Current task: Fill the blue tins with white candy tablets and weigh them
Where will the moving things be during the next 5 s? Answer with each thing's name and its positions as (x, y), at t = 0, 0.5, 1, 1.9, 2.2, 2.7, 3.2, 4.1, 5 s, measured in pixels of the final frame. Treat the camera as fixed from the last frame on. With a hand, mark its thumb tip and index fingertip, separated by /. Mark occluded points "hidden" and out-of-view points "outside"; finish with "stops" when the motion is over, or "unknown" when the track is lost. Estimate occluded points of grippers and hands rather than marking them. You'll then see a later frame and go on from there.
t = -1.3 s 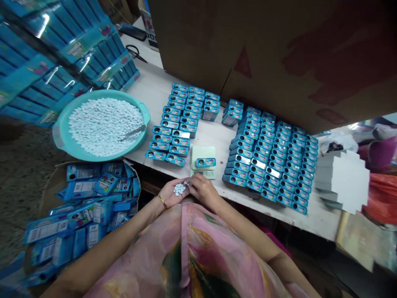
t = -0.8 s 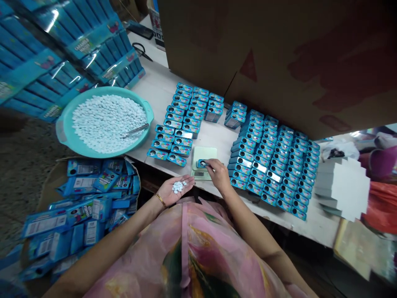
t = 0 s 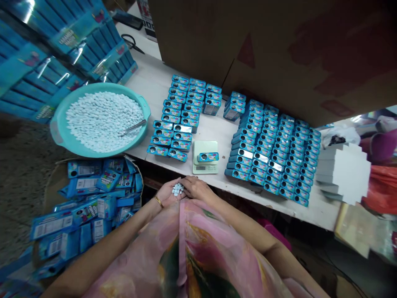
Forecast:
handful of white candy tablets: (177, 190) (177, 191) (177, 190) (177, 189) (177, 190) (177, 190) (179, 186) (183, 176) (177, 180)
left hand: (182, 179)/(188, 178) (182, 182)/(184, 182) (183, 181)/(187, 181) (182, 180)/(189, 179) (182, 181)/(189, 179) (182, 181)/(188, 178) (183, 181)/(187, 175) (185, 168)/(188, 165) (179, 171)/(182, 169)
right hand: (183, 189)/(179, 183) (184, 188)/(181, 184) (184, 190)/(182, 186) (219, 166)/(217, 163) (207, 159)/(203, 156) (236, 158)/(232, 154) (232, 158)/(230, 152) (209, 166)/(204, 155) (212, 154)/(212, 147)

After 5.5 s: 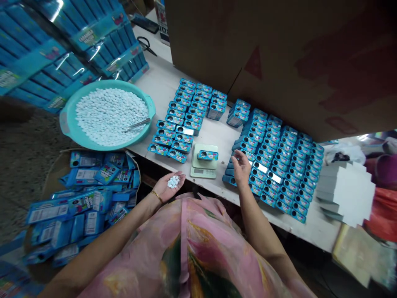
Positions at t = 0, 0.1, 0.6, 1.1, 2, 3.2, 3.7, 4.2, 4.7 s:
blue candy tin: (208, 155) (208, 155) (208, 154) (213, 113) stops
blue candy tin: (237, 117) (237, 117) (237, 117) (237, 117) (205, 158) stops
handful of white candy tablets: (173, 181) (173, 181) (173, 180) (169, 178) (178, 177) (174, 186) (176, 187) (174, 191) (173, 191)
left hand: (175, 174)/(180, 172) (175, 174)/(180, 172) (176, 173)/(181, 170) (171, 171)/(174, 167) (179, 168)/(186, 164) (179, 178)/(185, 175) (180, 179)/(187, 175) (178, 183)/(186, 181) (178, 180)/(184, 181)
right hand: (234, 158)/(236, 151) (234, 158)/(236, 151) (213, 162)/(213, 149) (219, 116)/(217, 110) (202, 165)/(198, 160) (206, 160)/(202, 157) (210, 169)/(204, 165) (213, 171)/(210, 164) (179, 195)/(175, 186)

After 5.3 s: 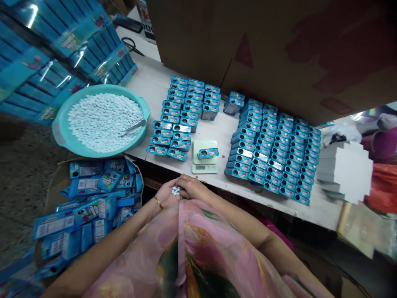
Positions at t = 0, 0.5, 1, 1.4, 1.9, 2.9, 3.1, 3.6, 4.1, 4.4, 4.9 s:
handful of white candy tablets: (176, 190) (181, 181) (175, 186) (170, 190) (172, 188) (176, 189) (177, 188) (178, 189) (174, 190) (173, 186) hidden
left hand: (181, 179)/(184, 180) (185, 171)/(193, 169) (179, 176)/(187, 172) (174, 179)/(181, 175) (176, 178)/(183, 174) (181, 179)/(188, 177) (182, 178)/(190, 177) (181, 176)/(191, 175) (179, 179)/(188, 177) (180, 178)/(187, 175) (178, 174)/(189, 173)
right hand: (180, 191)/(176, 188) (205, 156)/(202, 153) (216, 163)/(212, 160) (209, 166)/(207, 162) (206, 164)/(204, 160) (195, 173)/(190, 170) (205, 158)/(201, 154) (181, 191)/(178, 188) (177, 193)/(173, 190) (203, 161)/(198, 157) (177, 190)/(174, 188)

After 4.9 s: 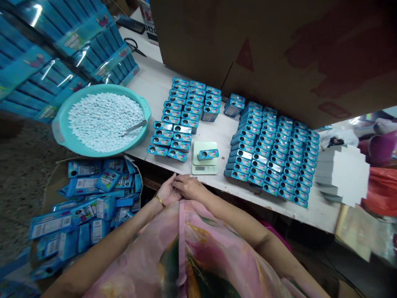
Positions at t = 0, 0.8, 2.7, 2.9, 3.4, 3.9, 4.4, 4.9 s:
blue candy tin: (208, 154) (208, 154) (205, 145) (208, 121) stops
blue candy tin: (234, 105) (234, 105) (234, 105) (234, 105) (231, 105) (216, 138) (204, 153) (204, 153)
handful of white candy tablets: hidden hidden (98, 135) (100, 138) (137, 166) (167, 172) hidden hidden
left hand: (178, 175)/(189, 174) (176, 171)/(188, 172) (98, 131)/(98, 131) (96, 135)/(97, 133) (138, 163)/(136, 156) (166, 170)/(167, 164) (175, 169)/(182, 167) (171, 176)/(179, 173)
right hand: (177, 191)/(174, 189) (204, 156)/(200, 155) (209, 148)/(207, 139) (209, 125)/(208, 117) (234, 107)/(231, 106) (221, 141)/(218, 140) (179, 180)/(173, 175) (179, 185)/(178, 185)

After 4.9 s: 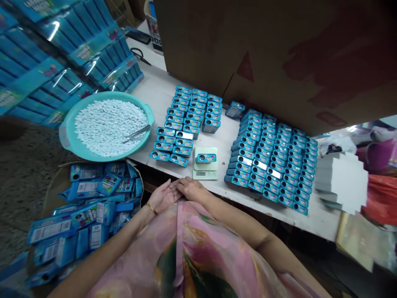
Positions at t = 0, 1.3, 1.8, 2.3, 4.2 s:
blue candy tin: (207, 158) (198, 167) (204, 166) (209, 167) (208, 158)
handful of white candy tablets: hidden hidden hidden (194, 168) (133, 173)
left hand: (173, 181)/(181, 178) (194, 159)/(201, 159) (198, 160)/(203, 158) (199, 158)/(202, 158) (139, 168)/(138, 168)
right hand: (181, 190)/(180, 190) (198, 183)/(189, 178) (204, 180)/(195, 174) (211, 178)/(201, 171) (231, 182)/(227, 179)

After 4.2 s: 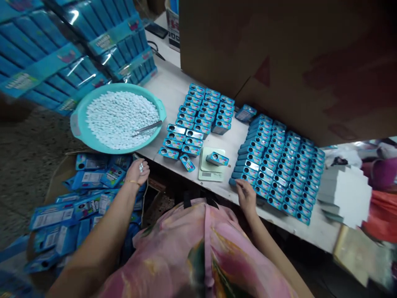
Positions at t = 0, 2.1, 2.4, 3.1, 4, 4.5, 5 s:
blue candy tin: (217, 159) (226, 155) (232, 154) (222, 157) (218, 160) stops
handful of white candy tablets: (141, 167) (208, 158) (210, 158) (191, 163) (179, 192) (181, 190) (183, 187)
left hand: (147, 162)/(146, 162) (213, 150)/(218, 149) (214, 150)/(217, 149) (191, 155)/(194, 153) (184, 182)/(189, 179) stops
right hand: (239, 185)/(235, 181) (223, 170)/(213, 165) (229, 169)/(218, 163) (226, 161)/(229, 154) (184, 194)/(182, 195) (188, 190)/(185, 189) (218, 160)/(213, 157)

